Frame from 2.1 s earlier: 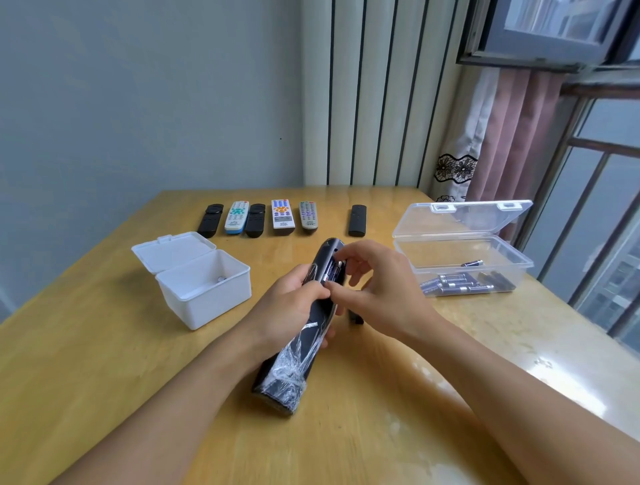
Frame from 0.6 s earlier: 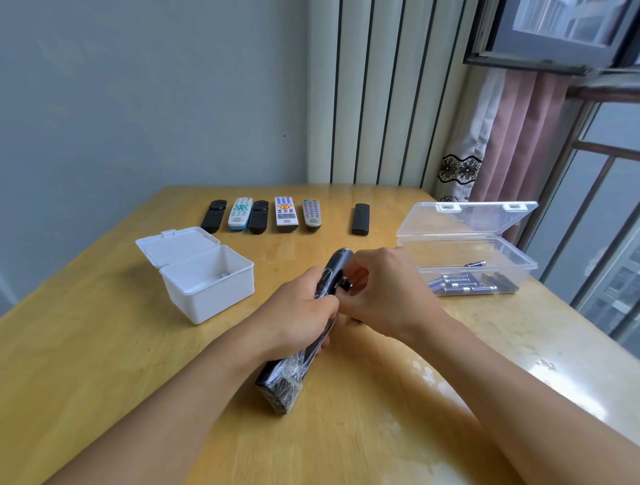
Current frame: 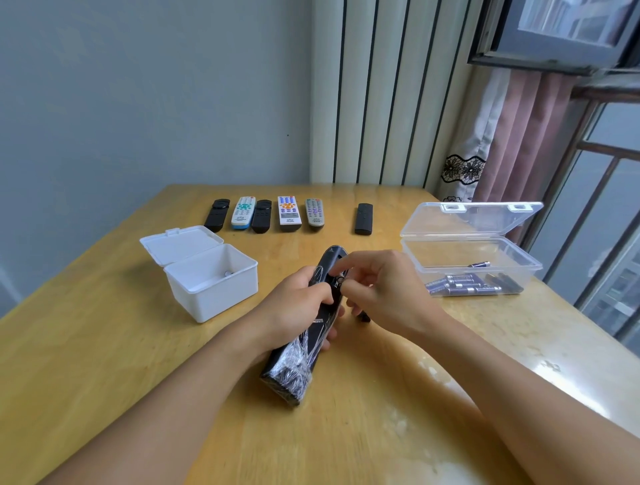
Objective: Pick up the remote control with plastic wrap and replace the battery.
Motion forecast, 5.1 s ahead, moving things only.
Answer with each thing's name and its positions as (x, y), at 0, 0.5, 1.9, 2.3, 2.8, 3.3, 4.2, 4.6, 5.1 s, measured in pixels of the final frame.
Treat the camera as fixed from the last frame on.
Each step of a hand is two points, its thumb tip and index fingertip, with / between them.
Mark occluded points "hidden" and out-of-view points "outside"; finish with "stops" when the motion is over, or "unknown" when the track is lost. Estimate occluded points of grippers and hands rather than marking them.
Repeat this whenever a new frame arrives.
black remote with plastic wrap: (309, 326) (308, 326) (315, 317) (313, 320) (311, 313) (302, 320) (325, 307) stops
small purple battery: (339, 282) (280, 240) hidden hidden hidden hidden hidden hidden hidden
small purple battery: hidden hidden (334, 264) (334, 267) (337, 251) (209, 280) stops
left hand: (327, 295)/(340, 282) (322, 270)/(329, 286) (338, 273)/(342, 266) (335, 277)/(336, 273) (323, 272)/(326, 272) (302, 272)/(314, 275) (338, 275)/(343, 276) stops
right hand: (351, 282)/(334, 277) (290, 238)/(285, 238) (338, 244)/(341, 256) (336, 250)/(343, 264) (335, 235)/(337, 235) (233, 221)/(247, 233) (456, 285)/(454, 276) (452, 274)/(448, 272) (460, 263)/(462, 264)

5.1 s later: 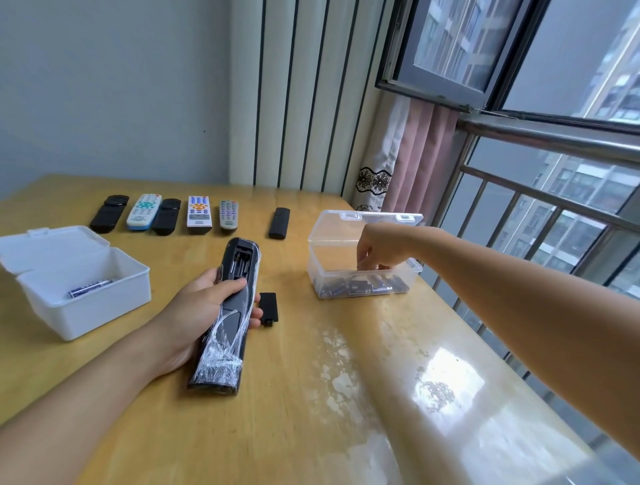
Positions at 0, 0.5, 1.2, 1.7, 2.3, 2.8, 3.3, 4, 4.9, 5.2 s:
black remote with plastic wrap: (229, 314) (228, 314) (231, 315) (231, 315) (232, 315) (211, 306) (219, 314) (221, 321) (223, 317) (223, 316)
black and gold battery: hidden hidden hidden hidden hidden (247, 264) (251, 262) (222, 264) (227, 258) (226, 257)
left hand: (245, 280)/(249, 280) (245, 280)/(249, 280) (247, 281)/(248, 281) (248, 281)/(249, 281) (249, 281)/(250, 279) (242, 279)/(234, 267) (252, 288)/(237, 279) (253, 297)/(238, 285) (258, 294)/(245, 274) (257, 292)/(244, 269)
right hand: (361, 266)/(363, 267) (393, 257)/(395, 263) (376, 284)/(388, 273) (372, 269)/(386, 265) (371, 260)/(362, 252) (243, 271)/(248, 260) (258, 247)/(261, 251) (225, 276)/(226, 266) (232, 270)/(231, 261) (230, 267)/(230, 259)

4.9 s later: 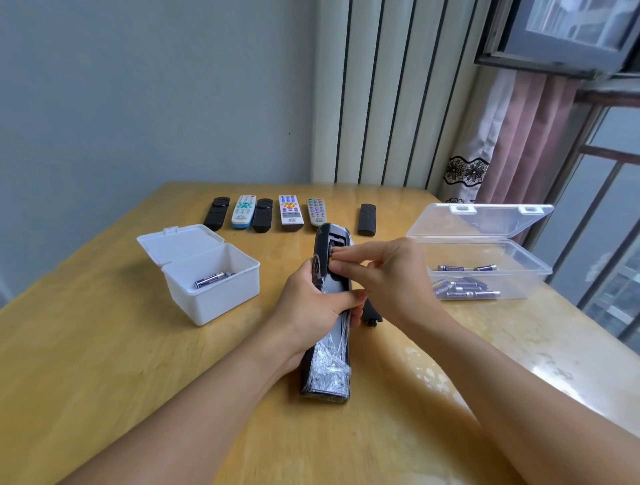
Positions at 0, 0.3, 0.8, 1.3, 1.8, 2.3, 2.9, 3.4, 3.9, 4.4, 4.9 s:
black remote with plastic wrap: (329, 313) (329, 312) (328, 312) (324, 306) (316, 289) (318, 291) (323, 305) (332, 300) (331, 305) (310, 303) (307, 313)
plain black battery cover: (371, 314) (371, 314) (371, 314) (371, 314) (371, 314) (371, 314) (371, 314) (371, 314) (371, 314) (371, 314) (366, 292)
black and gold battery: (332, 254) (331, 253) (328, 252) (325, 252) (307, 233) (311, 238) (329, 245) (346, 237) (344, 244) (320, 245) (317, 260)
black and gold battery: hidden hidden hidden hidden (351, 262) (353, 268) (374, 247) (356, 238) (350, 242) (329, 247) (324, 262)
left hand: (365, 292)/(348, 270) (363, 290)/(348, 265) (363, 291)/(349, 269) (356, 286)/(342, 263) (350, 269)/(330, 250) (351, 269)/(336, 254) (334, 252)/(345, 258) (349, 252)/(362, 252) (353, 255)/(360, 256) (330, 260)/(335, 262) (311, 255)/(334, 286)
right hand: (337, 266)/(336, 257) (335, 263)/(335, 255) (338, 264)/(332, 254) (335, 261)/(325, 251) (355, 259)/(355, 245) (355, 259)/(344, 258) (373, 233)/(360, 225) (360, 228)/(369, 222) (354, 235)/(357, 229) (371, 230)/(366, 214) (352, 315)/(360, 263)

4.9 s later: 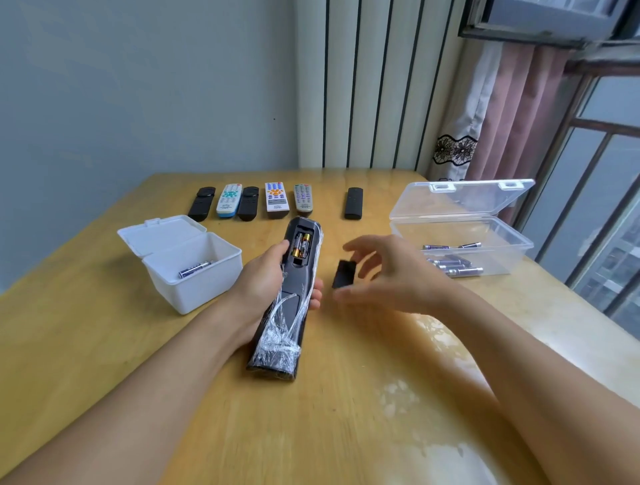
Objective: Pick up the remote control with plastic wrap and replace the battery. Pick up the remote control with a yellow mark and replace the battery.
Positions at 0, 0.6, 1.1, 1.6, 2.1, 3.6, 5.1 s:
black remote with plastic wrap: (290, 298) (310, 304) (309, 307) (307, 305) (312, 306) (320, 196) (329, 195)
plain black battery cover: (344, 274) (322, 248) (321, 252) (323, 246) (331, 242) hidden hidden
remote with yellow sticker: (303, 198) (303, 198) (303, 198) (303, 198) (303, 198) (303, 198) (290, 194)
left hand: (291, 240)/(317, 270) (310, 246)/(329, 260) (318, 245)/(329, 261) (315, 242)/(331, 261) (324, 255)/(337, 265) (294, 247)/(294, 232) (293, 244)/(291, 231)
right hand: (333, 297)/(342, 246) (311, 265)/(322, 232) (320, 267)/(319, 241) (317, 263)/(319, 231) (324, 274)/(319, 237) (326, 209)/(322, 196) (291, 204)/(298, 199)

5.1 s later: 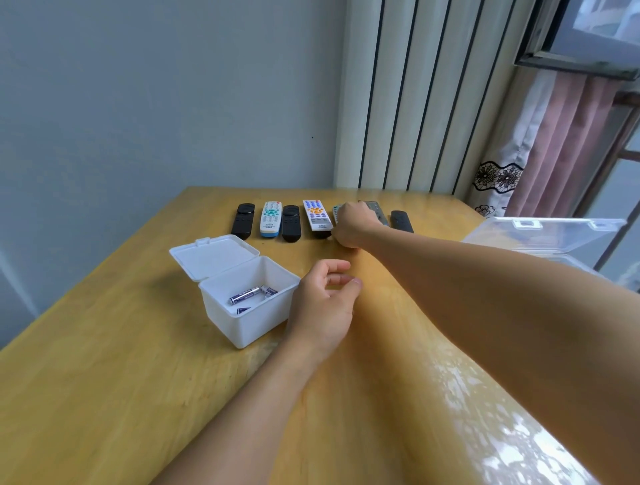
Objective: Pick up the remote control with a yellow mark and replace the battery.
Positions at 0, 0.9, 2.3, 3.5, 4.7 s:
remote with yellow sticker: (339, 217) (395, 322) (384, 330) (390, 324) (344, 308)
battery cover with white label: hidden (400, 285) (388, 295) (396, 364) (396, 364)
small purple battery: hidden hidden hidden (393, 289) (360, 268)
left hand: (356, 275)/(353, 260) (407, 292)/(435, 314) (404, 298)/(398, 318) (394, 297)/(403, 309) (352, 285)/(356, 292)
right hand: (337, 227)/(343, 221) (413, 249)/(410, 277) (418, 306)/(392, 282) (411, 282)/(402, 279) (369, 250)/(375, 258)

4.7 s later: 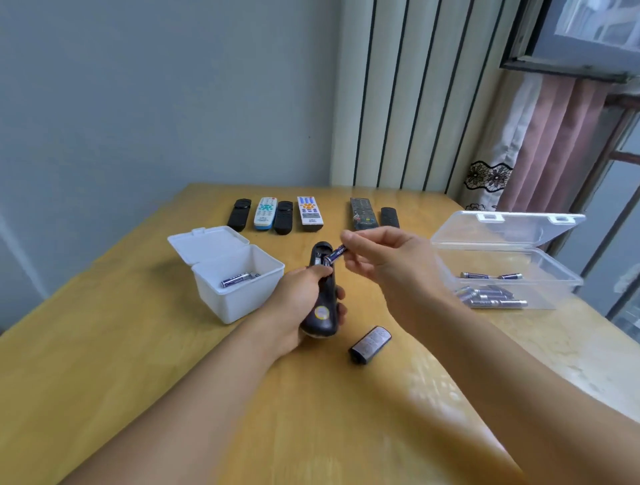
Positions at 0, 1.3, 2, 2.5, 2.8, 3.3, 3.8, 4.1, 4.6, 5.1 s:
remote with yellow sticker: (321, 290) (345, 299) (337, 303) (332, 299) (327, 304) (342, 300) (362, 308) stops
small purple battery: (336, 254) (232, 286) (232, 286) (232, 286) (232, 286) hidden hidden hidden hidden hidden
small purple battery: (320, 260) (358, 285) (351, 287) (350, 280) (277, 221) hidden hidden hidden hidden hidden
left hand: (331, 271)/(335, 278) (344, 268)/(357, 292) (337, 276)/(351, 297) (328, 271)/(348, 289) (322, 279)/(343, 290) (356, 272)/(358, 290) (375, 288)/(383, 296) stops
right hand: (342, 237)/(348, 245) (353, 299)/(355, 285) (361, 293)/(346, 283) (350, 283)/(346, 284) (289, 228)/(282, 227) (490, 247)/(480, 258) (483, 289)/(472, 280) (477, 279)/(455, 279) (462, 275)/(455, 281) (468, 293)/(448, 279)

